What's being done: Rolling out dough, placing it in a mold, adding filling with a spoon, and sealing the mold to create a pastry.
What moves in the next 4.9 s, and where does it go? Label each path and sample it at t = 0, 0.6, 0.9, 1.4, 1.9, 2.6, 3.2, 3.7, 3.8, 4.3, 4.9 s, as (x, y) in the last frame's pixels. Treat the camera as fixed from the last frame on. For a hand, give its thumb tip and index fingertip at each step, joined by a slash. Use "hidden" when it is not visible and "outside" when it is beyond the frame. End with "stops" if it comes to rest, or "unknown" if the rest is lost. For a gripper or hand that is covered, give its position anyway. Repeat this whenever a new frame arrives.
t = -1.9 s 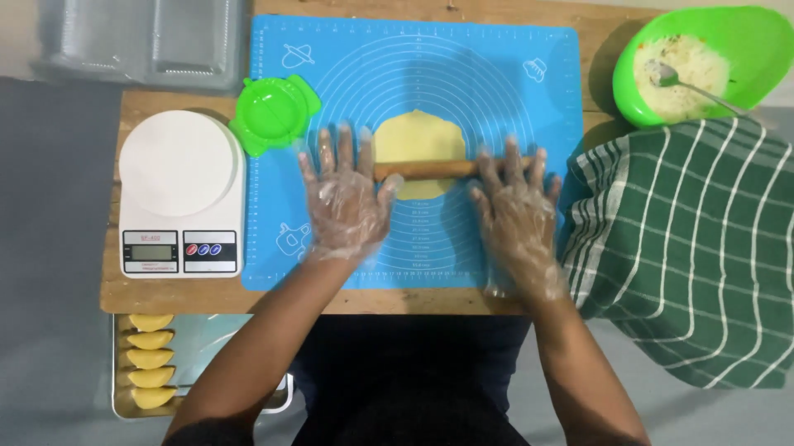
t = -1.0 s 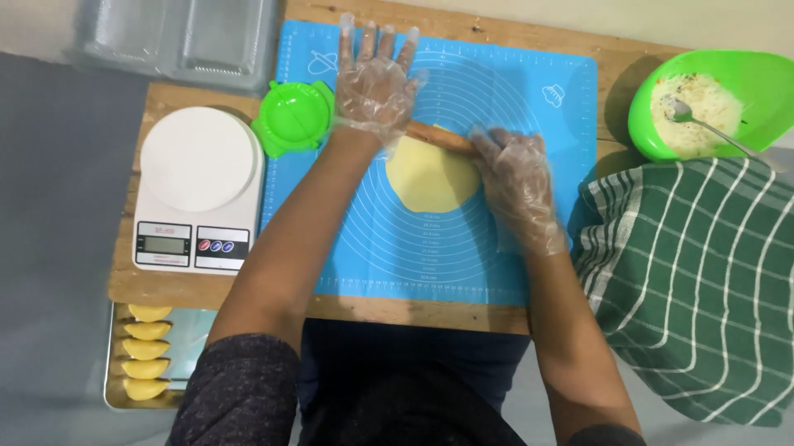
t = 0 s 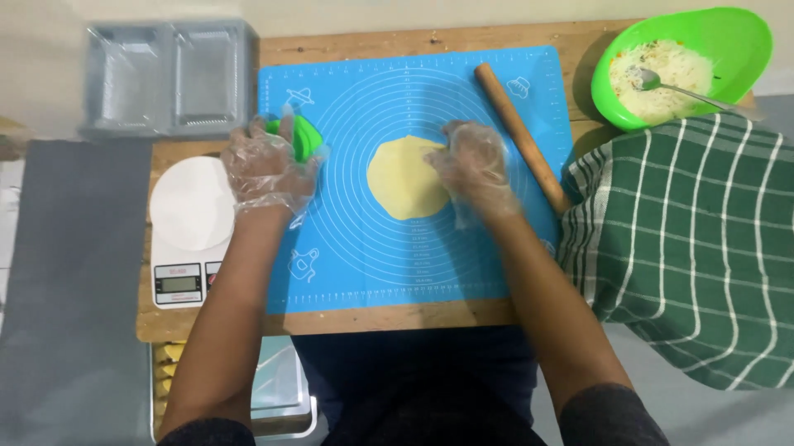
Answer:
yellow dough sheet: (409, 177) (409, 175) (411, 175) (411, 173) (480, 168) (390, 190) (380, 199) (379, 192) (377, 195) (388, 213) (395, 190)
green plastic pastry mold: (290, 139) (304, 149) (309, 150) (326, 158) (397, 183) (360, 175) (360, 175) (360, 175) (360, 175) (360, 175) hidden
left hand: (323, 159)/(282, 116) (332, 177)/(309, 126) (329, 177)/(301, 121) (352, 184)/(321, 130) (418, 178)/(393, 110) (367, 173)/(368, 166) (385, 201)/(381, 153) (378, 177)/(368, 171) (373, 176)/(365, 170) (384, 184)/(385, 173) (374, 173)/(378, 166)
right hand: (427, 156)/(443, 135) (440, 141)/(444, 145) (432, 146)/(437, 144) (432, 139)/(433, 131) (486, 128)/(497, 117) (425, 169)/(424, 146) (396, 196)/(395, 179) (416, 190)/(416, 155) (411, 187)/(414, 164) (412, 184)/(399, 176) (417, 164)/(425, 156)

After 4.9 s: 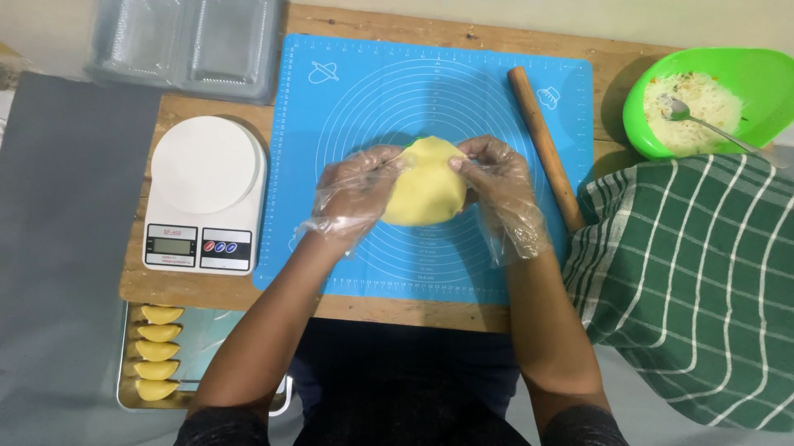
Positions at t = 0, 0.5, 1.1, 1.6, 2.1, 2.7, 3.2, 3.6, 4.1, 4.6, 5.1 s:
yellow dough sheet: (424, 182) (425, 172) (419, 173) (421, 173) (417, 171) (413, 171) (415, 173) (428, 180) (436, 168) (414, 115) (410, 113)
green plastic pastry mold: hidden hidden hidden hidden hidden (421, 165) (418, 167) (428, 172) (438, 156) (403, 102) (393, 90)
left hand: (402, 161)/(405, 156) (409, 145)/(413, 142) (400, 148)/(402, 146) (396, 149)/(397, 151) (391, 142)/(392, 143) (382, 162)/(387, 144) (384, 157)/(383, 148) (394, 139)/(383, 115) (427, 139)/(429, 130) (391, 109)/(398, 90) (376, 95)/(396, 76)
right hand: (446, 159)/(455, 152) (444, 147)/(452, 145) (445, 149)/(448, 146) (447, 148)/(448, 145) (451, 145)/(453, 143) (461, 148)/(457, 153) (432, 176)/(458, 137) (448, 175)/(462, 127) (470, 140)/(486, 104) (404, 162)/(407, 135) (394, 161)/(402, 143)

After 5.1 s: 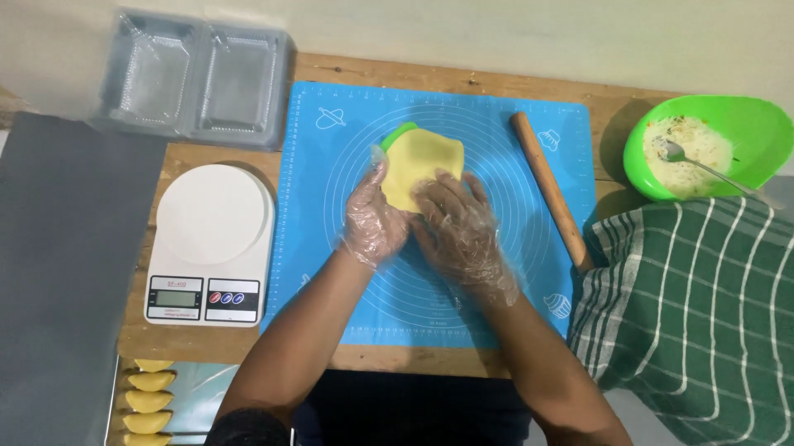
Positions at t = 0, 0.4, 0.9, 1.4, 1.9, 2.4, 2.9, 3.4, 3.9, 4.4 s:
yellow dough sheet: (422, 168) (432, 169) (433, 178) (441, 176) (434, 172) (437, 166) (430, 169) (432, 170) (429, 172) (434, 168)
green plastic pastry mold: (419, 167) (429, 167) (430, 179) (436, 178) (432, 177) (433, 171) stops
left hand: (389, 153)/(407, 133) (390, 152)/(424, 147) (400, 150)/(416, 146) (399, 149)/(422, 144) (392, 153)/(409, 150) (403, 166)/(413, 157) (397, 153)/(414, 141) (403, 150)/(423, 142) (391, 154)/(414, 145) (393, 154)/(420, 146)
right hand: (405, 214)/(414, 197) (408, 220)/(421, 186) (427, 204)/(428, 204) (418, 213)/(423, 192) (430, 205)/(431, 200) (406, 219)/(426, 188) (407, 219)/(415, 195) (411, 212)/(420, 191) (426, 204)/(423, 199) (403, 215)/(420, 180)

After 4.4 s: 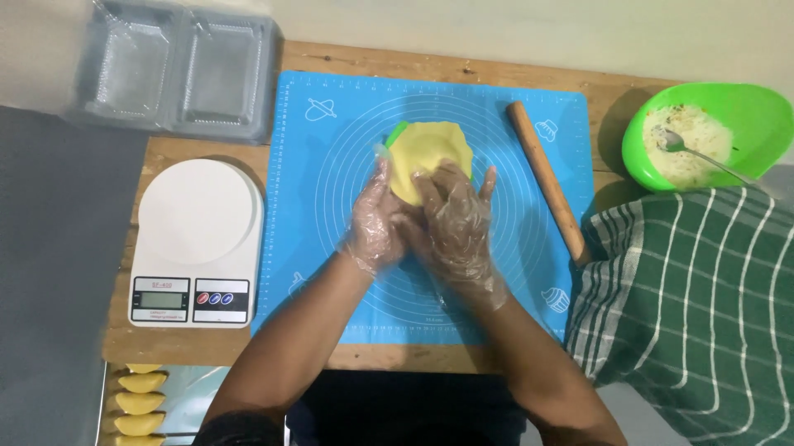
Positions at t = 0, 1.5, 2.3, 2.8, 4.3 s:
left hand: (386, 146)/(414, 138) (378, 143)/(417, 128) (404, 155)/(413, 150) (412, 159)/(408, 161) (376, 147)/(408, 138)
right hand: (397, 211)/(415, 174) (399, 218)/(418, 191) (409, 216)/(416, 187) (398, 223)/(411, 186) (408, 207)/(420, 195)

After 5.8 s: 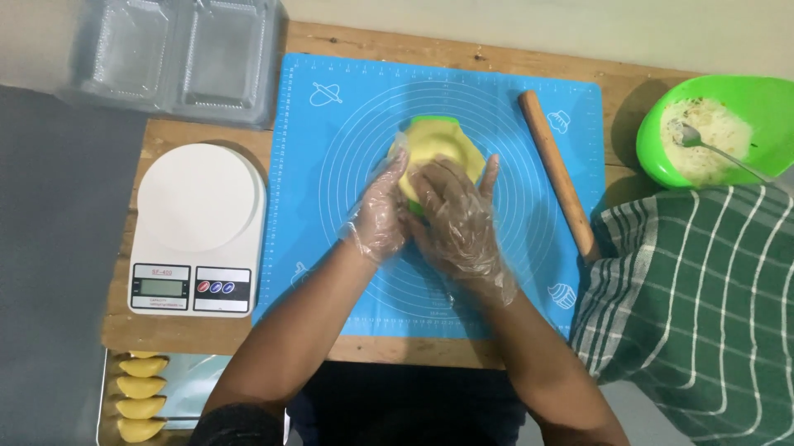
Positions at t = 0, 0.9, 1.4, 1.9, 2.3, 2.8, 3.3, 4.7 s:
left hand: (410, 140)/(419, 139) (403, 131)/(423, 128) (405, 133)/(423, 130) (394, 132)/(426, 124) (384, 133)/(419, 117) (384, 132)/(419, 127) (399, 134)/(415, 131) (408, 140)/(414, 133)
right hand: (403, 212)/(411, 177) (417, 199)/(414, 181) (413, 196)/(416, 181) (414, 194)/(414, 175) (417, 192)/(414, 176) (402, 212)/(411, 182) (411, 207)/(421, 171) (393, 215)/(411, 170)

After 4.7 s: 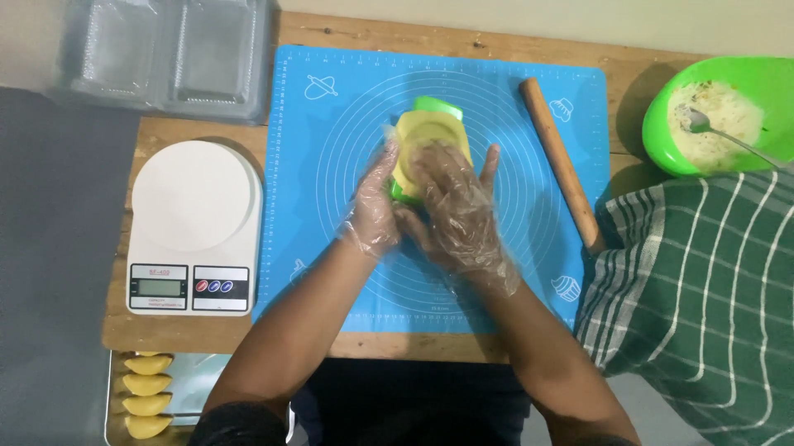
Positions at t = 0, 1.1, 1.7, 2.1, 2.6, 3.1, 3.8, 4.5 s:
yellow dough sheet: (431, 149) (433, 150) (433, 150) (422, 147) (431, 151) (441, 171) (394, 131) (461, 149)
green plastic pastry mold: (428, 149) (432, 150) (430, 150) (419, 147) (428, 152) (439, 167) (394, 129) (460, 149)
metal spoon: (733, 140) (733, 140) (733, 140) (733, 140) (733, 140) (733, 140) (743, 125) (779, 98)
left hand: (406, 132)/(412, 124) (412, 130)/(425, 122) (412, 133)/(423, 125) (392, 132)/(409, 116) (407, 136)/(425, 124) (397, 140)/(434, 126) (347, 113)/(369, 83) (426, 119)/(446, 105)
right hand: (392, 208)/(410, 162) (412, 198)/(419, 160) (410, 197)/(423, 158) (417, 196)/(421, 170) (429, 199)/(429, 172) (718, 194)/(738, 153) (719, 130)/(744, 117) (776, 95)/(775, 124)

